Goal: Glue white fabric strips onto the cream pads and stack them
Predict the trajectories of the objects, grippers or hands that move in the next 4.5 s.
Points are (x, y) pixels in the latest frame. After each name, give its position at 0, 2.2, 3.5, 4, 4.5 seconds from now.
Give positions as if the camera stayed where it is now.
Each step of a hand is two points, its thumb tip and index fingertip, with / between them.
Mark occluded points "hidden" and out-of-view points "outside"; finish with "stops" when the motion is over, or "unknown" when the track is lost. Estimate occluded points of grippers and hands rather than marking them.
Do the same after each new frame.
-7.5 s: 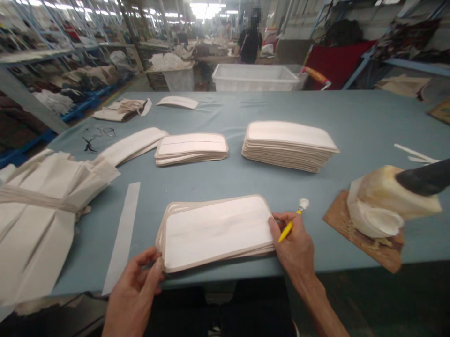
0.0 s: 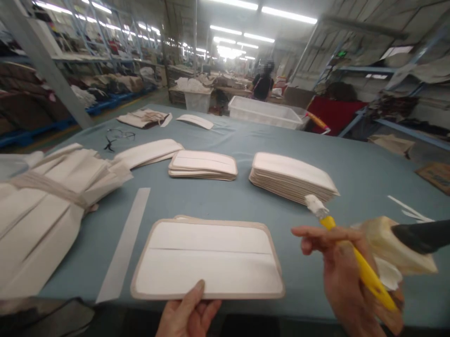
yellow-handled glue brush: (349, 251) (198, 238) (250, 239) (291, 241) (261, 239)
cream pad with beige trim: (210, 259) (211, 249) stops
left hand: (204, 280)/(192, 263) (153, 273)/(151, 265) unknown
right hand: (339, 237)/(327, 243) (191, 226)/(195, 243) (244, 225)/(247, 245) (287, 228)/(290, 245) (253, 222)/(255, 241)

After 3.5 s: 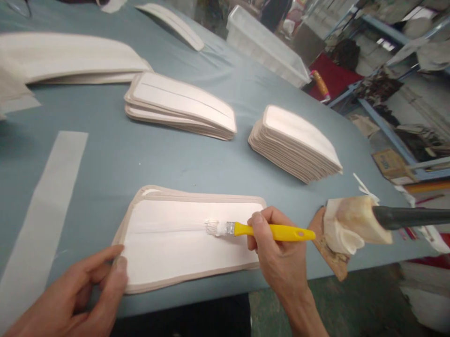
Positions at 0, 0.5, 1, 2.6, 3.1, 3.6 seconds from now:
yellow-handled glue brush: (260, 231) (303, 228) (294, 245) (295, 251) (317, 252) (303, 262)
right hand: (253, 211)/(253, 236) (301, 212)/(298, 231) (281, 217)/(276, 242) (286, 249)/(282, 253) (305, 247)/(305, 251) (287, 243)/(279, 256)

